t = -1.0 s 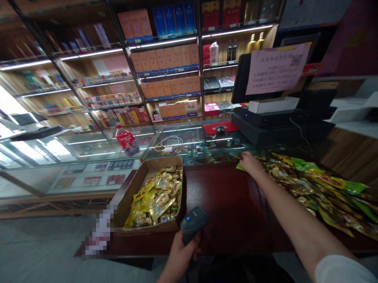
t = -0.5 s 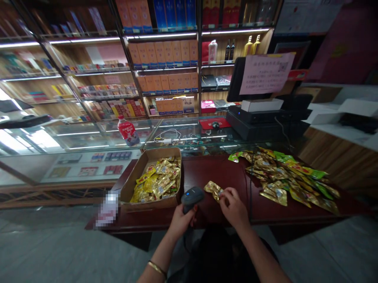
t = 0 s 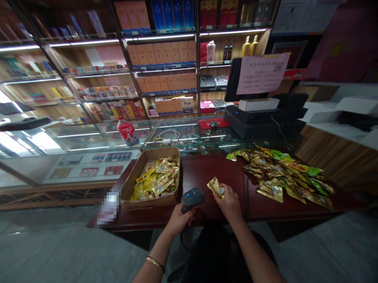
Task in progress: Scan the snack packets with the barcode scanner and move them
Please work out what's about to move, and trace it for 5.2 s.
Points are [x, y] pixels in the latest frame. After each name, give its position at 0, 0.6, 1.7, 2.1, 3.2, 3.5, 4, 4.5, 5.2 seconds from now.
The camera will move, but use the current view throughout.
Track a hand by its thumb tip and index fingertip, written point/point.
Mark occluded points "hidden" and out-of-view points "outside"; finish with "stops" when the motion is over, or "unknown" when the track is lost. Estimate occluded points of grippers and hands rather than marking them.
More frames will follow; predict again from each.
gold snack packet: [216, 187] [218, 179] hidden hidden hidden hidden hidden hidden hidden
green snack packet: [232, 156] [232, 156] [226, 160] [223, 176] [218, 182] [221, 180] [199, 177] [174, 174] [174, 174]
right hand: [216, 193]/[220, 186] [217, 182]/[222, 177] [219, 169]/[223, 165] [219, 184]/[221, 175] [227, 181]/[220, 184] [228, 177]/[222, 179] [172, 183]/[166, 184] [163, 172]/[156, 169] [253, 181]/[261, 173]

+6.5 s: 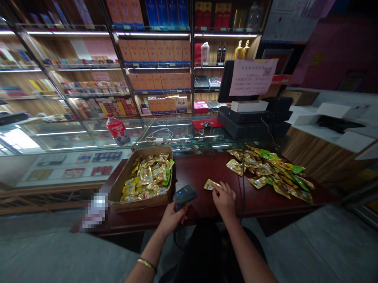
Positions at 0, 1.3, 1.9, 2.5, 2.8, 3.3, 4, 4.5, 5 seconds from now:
gold snack packet: [212, 186] [191, 165] hidden hidden hidden hidden hidden hidden hidden
gold snack packet: [236, 167] [236, 167] [233, 168] [211, 178] [216, 179] [216, 179] [216, 178] hidden hidden
left hand: [190, 206]/[187, 211] [191, 205]/[187, 210] [190, 206]/[187, 211] [190, 206]/[187, 211] [190, 205]/[187, 208] [190, 204]/[186, 209] [189, 202]/[187, 206] stops
right hand: [216, 190]/[213, 184] [190, 171]/[195, 166] [223, 168]/[229, 163] [216, 184]/[214, 177] [218, 183]/[218, 175] [218, 184]/[218, 178] [216, 179]/[217, 174] [196, 161]/[195, 156] [235, 155]/[239, 154]

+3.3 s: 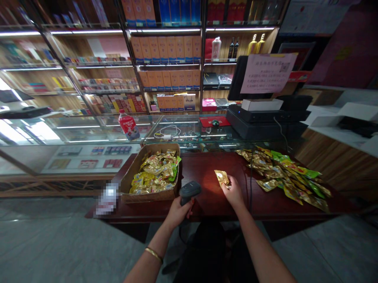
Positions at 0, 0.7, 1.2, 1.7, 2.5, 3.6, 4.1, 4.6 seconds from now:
dark gray barcode scanner: [190, 190] [190, 191] [187, 190] [190, 188] [188, 195] [187, 192] [187, 192] [180, 197]
gold snack packet: hidden hidden hidden hidden [214, 177] hidden [211, 178] [200, 173]
left hand: [195, 200]/[191, 205] [195, 199]/[192, 203] [193, 199]/[191, 200] [195, 199]/[192, 200] [193, 206]/[191, 208] [192, 201]/[188, 208] [192, 203]/[188, 211] [188, 207]/[182, 216]
right hand: [224, 183]/[224, 177] [222, 178]/[224, 173] [202, 159]/[202, 154] [243, 155]/[247, 155] [222, 183]/[224, 172] unknown

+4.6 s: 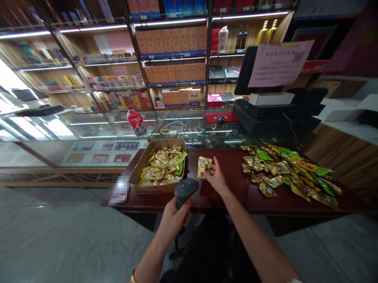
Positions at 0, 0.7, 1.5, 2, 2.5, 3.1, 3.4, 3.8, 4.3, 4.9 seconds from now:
dark gray barcode scanner: [186, 189] [190, 191] [188, 198] [197, 190] [196, 194] [195, 195] [194, 195] [193, 196] [195, 196] [197, 195]
gold snack packet: [246, 167] [233, 175] [216, 184] [217, 184] [218, 185] [218, 184] [218, 185] [218, 185] [217, 186] [217, 188]
left hand: [194, 199]/[188, 206] [195, 203]/[192, 209] [195, 207]/[189, 213] [202, 199]/[198, 205] [201, 202]/[196, 209] [200, 208]/[196, 214] [199, 206]/[196, 214] [197, 208]/[193, 213] [199, 207]/[195, 212] [203, 206]/[197, 215]
right hand: [203, 171]/[215, 157] [234, 173]/[240, 166] [219, 188]/[220, 177] [214, 188]/[215, 184] [214, 189]/[216, 188] [216, 190]/[217, 187] [216, 190]/[217, 186] [216, 191]/[217, 186] [217, 189]/[217, 184] [214, 190]/[217, 179]

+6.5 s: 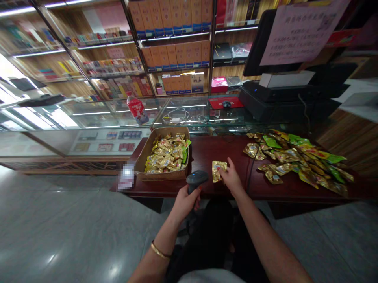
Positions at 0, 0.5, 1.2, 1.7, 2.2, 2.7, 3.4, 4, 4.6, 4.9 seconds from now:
dark gray barcode scanner: [197, 179] [191, 181] [200, 184] [200, 180] [201, 176] [205, 178] [194, 182] [199, 183] [203, 185] [203, 183]
gold snack packet: [251, 150] [251, 150] [249, 148] [222, 170] [222, 170] [220, 171] [209, 155] hidden hidden hidden
gold snack packet: hidden hidden hidden [251, 149] [251, 149] [251, 149] [251, 149] [247, 149] [231, 158] [228, 158]
left hand: [203, 186]/[199, 196] [197, 188]/[193, 197] [207, 192]/[202, 199] [207, 190]/[201, 197] [208, 184]/[202, 195] [210, 187]/[203, 194] [201, 190]/[194, 197] [205, 190]/[198, 197] [209, 195]/[202, 200] [210, 192]/[202, 198]
right hand: [218, 167]/[227, 157] [205, 142]/[203, 138] [253, 150]/[255, 143] [215, 173]/[217, 161] [220, 172]/[223, 159] [217, 175]/[219, 161] [208, 155]/[214, 143] [233, 156]/[240, 152] [232, 163]/[237, 159] [233, 164]/[231, 156]

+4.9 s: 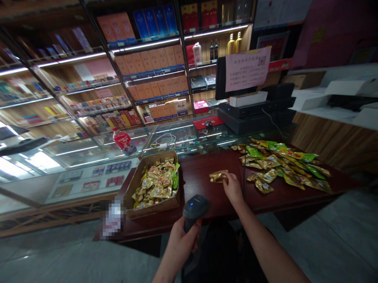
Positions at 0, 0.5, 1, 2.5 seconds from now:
dark gray barcode scanner: [196, 209] [196, 205] [197, 205] [186, 210]
gold snack packet: [219, 176] [216, 190] [215, 191] hidden
left hand: [203, 218]/[197, 227] [202, 215]/[198, 228] [204, 214]/[199, 220] [194, 217]/[188, 230]
right hand: [225, 180]/[222, 172] [218, 186]/[216, 182] [217, 190]/[211, 183] [193, 171]/[191, 166]

